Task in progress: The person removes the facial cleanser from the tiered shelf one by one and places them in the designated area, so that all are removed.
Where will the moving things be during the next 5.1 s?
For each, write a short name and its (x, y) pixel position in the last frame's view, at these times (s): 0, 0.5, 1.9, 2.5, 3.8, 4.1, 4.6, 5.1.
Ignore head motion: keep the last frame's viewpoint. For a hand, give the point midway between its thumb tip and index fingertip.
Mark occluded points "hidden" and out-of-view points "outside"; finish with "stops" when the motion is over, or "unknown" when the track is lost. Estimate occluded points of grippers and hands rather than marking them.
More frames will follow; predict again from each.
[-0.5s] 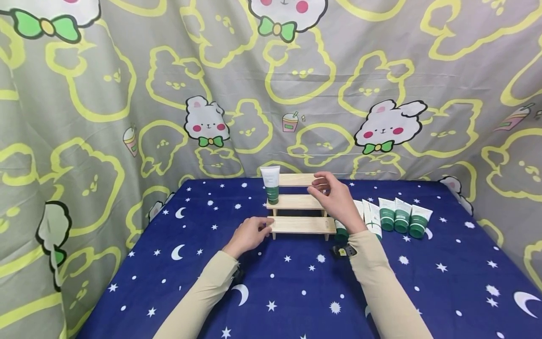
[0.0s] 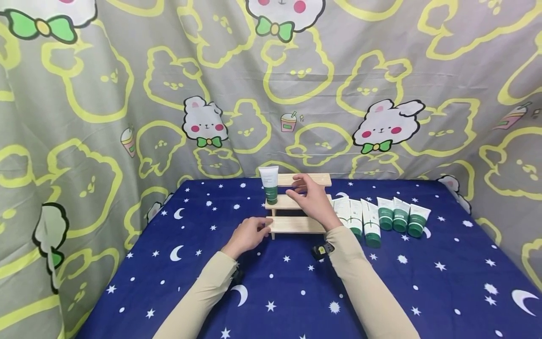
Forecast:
white and green facial cleanser tube: (270, 185) (270, 185) (271, 183) (285, 181) (350, 183) (380, 176) (410, 177) (416, 196)
right hand: (290, 184) (278, 184) (274, 184) (290, 183) (357, 184) (387, 178) (419, 180) (423, 194)

